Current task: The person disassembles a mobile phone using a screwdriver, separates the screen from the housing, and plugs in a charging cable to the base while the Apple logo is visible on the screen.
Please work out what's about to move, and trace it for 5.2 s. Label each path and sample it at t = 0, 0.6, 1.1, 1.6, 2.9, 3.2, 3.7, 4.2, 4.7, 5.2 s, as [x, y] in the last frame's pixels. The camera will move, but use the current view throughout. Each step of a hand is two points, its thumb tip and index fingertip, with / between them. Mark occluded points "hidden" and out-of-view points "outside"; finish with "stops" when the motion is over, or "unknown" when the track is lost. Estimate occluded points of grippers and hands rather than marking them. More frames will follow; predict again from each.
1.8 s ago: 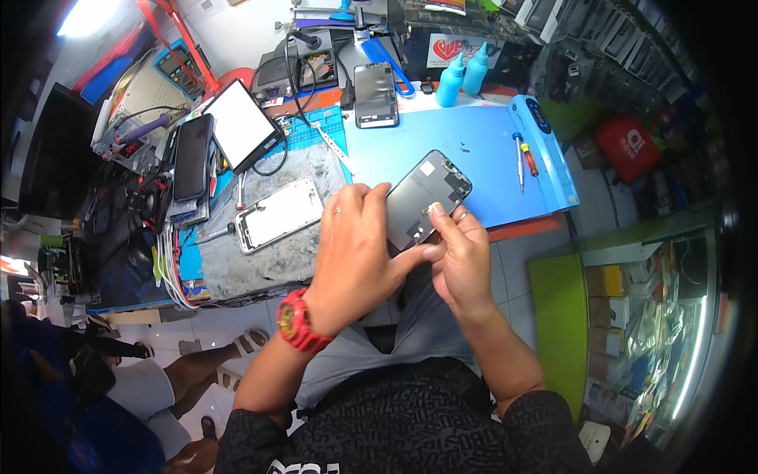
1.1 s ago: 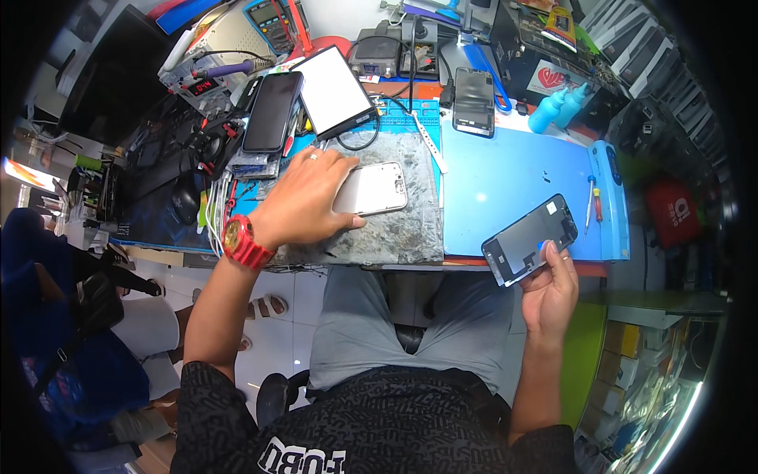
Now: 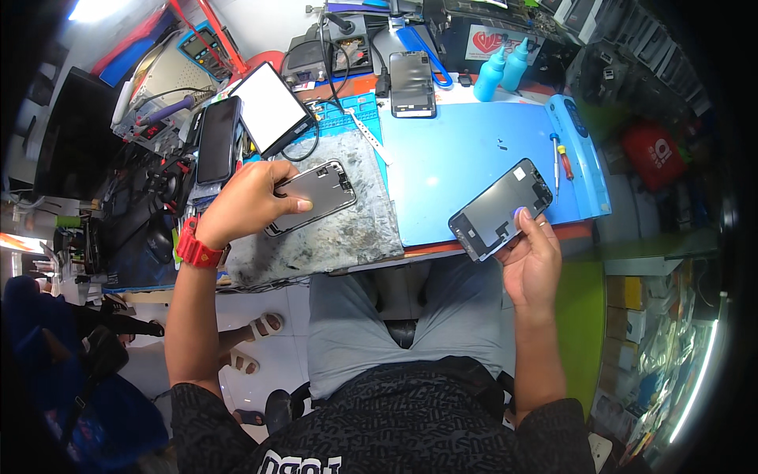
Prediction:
black phone display panel: [500, 210] [524, 197] [474, 141] [453, 144] [451, 162] stops
open phone housing with silver interior: [309, 198] [435, 193] [439, 205] [435, 197] stops
left hand: [303, 207]/[289, 189] [441, 201]/[432, 176] [436, 195]/[439, 162] [427, 154]/[420, 124] [415, 170]/[417, 162] [415, 168]/[416, 159] [417, 168]/[418, 158] stops
right hand: [526, 211]/[518, 205] [552, 202]/[546, 193] [505, 149]/[502, 147] [481, 152]/[480, 149] [484, 189]/[478, 181] [486, 192]/[477, 182] [493, 193]/[477, 176] [493, 192]/[473, 178] [489, 194]/[479, 186] [488, 196]/[477, 182]

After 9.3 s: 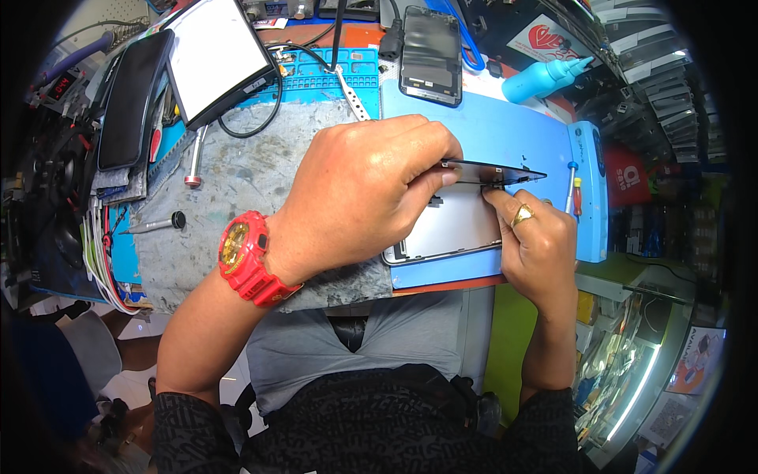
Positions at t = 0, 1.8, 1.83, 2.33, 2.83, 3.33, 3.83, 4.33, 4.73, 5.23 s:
right hand: [509, 219]/[491, 194] [509, 219]/[491, 191] [509, 219]/[491, 191] [507, 217]/[491, 193] [507, 213]/[489, 191] [503, 207]/[489, 192] [504, 204]/[491, 192] [506, 209]/[489, 190] [510, 215]/[498, 194] [510, 220]/[491, 195]

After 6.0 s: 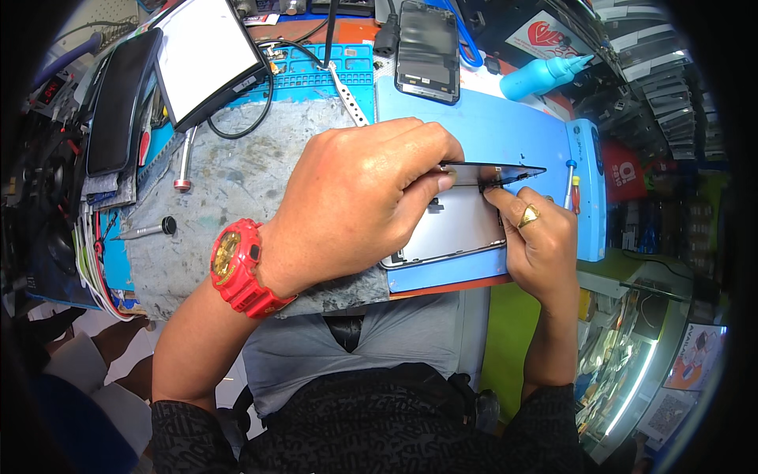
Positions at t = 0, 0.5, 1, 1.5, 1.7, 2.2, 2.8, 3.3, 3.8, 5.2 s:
silver screwdriver with blue cap: [568, 193] [568, 193] [568, 193] [568, 193] [568, 193] [568, 193] [568, 193] [568, 193] [573, 194] [545, 230]
small orange screwdriver with yellow cap: [576, 197] [576, 197] [576, 197] [576, 197] [576, 197] [576, 197] [576, 197] [576, 197] [578, 191] [538, 201]
right hand: [508, 217]/[490, 193] [505, 214]/[489, 194] [504, 209]/[488, 192] [503, 203]/[487, 191] [504, 210]/[484, 192] [512, 218]/[497, 192] [513, 214]/[491, 192] [587, 204]/[588, 207] [565, 206]/[573, 198] [506, 214]/[519, 215]

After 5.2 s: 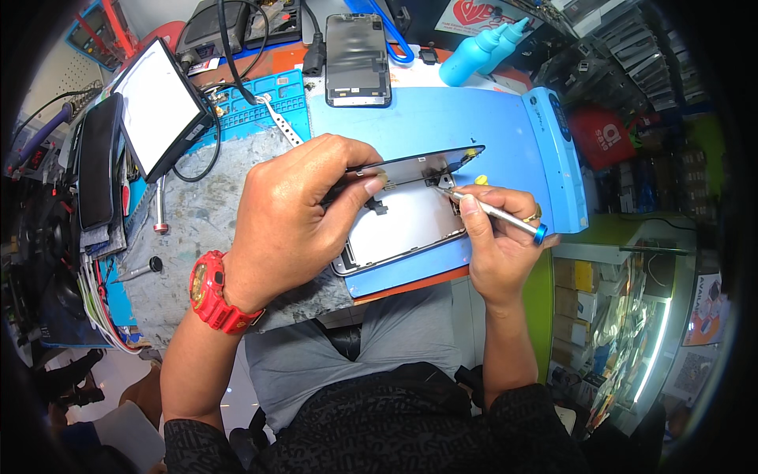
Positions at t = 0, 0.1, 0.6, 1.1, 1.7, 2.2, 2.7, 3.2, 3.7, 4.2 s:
silver screwdriver with blue cap: [494, 212] [494, 212] [494, 213] [495, 211] [512, 218] [519, 91] [617, 185] [455, 259] [415, 261] [406, 249]
small orange screwdriver with yellow cap: [482, 184] [482, 184] [484, 184] [483, 183] [485, 195] [496, 88] hidden hidden hidden hidden
right hand: [464, 203]/[478, 200] [463, 203]/[477, 201] [465, 205]/[481, 200] [469, 203]/[483, 198] [494, 214]/[503, 209] [507, 96]/[507, 83] [572, 157]/[566, 148] [430, 288]/[436, 254] [426, 249]/[389, 211] [419, 238]/[384, 206]

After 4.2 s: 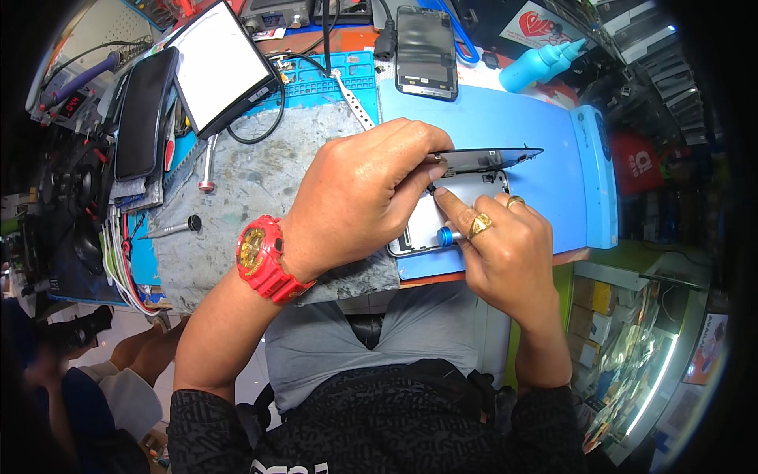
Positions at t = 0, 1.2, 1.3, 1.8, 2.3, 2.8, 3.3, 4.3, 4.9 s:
silver screwdriver with blue cap: [463, 237] [465, 229] [464, 227] [461, 228] [468, 230] [464, 225] [457, 222] [456, 233] [499, 232]
left hand: [434, 170]/[442, 151] [435, 170]/[441, 148] [434, 170]/[440, 149] [431, 174]/[440, 148] [422, 178]/[447, 131] [422, 174]/[438, 146] [419, 176]/[433, 154] [415, 176]/[423, 163] [422, 176]/[424, 158]
right hand: [467, 231]/[440, 195] [467, 227]/[446, 199] [467, 225]/[445, 198] [473, 219]/[443, 196] [476, 222]/[444, 197] [472, 219]/[447, 201] [467, 216]/[442, 198] [467, 222]/[450, 200] [484, 226]/[482, 210]

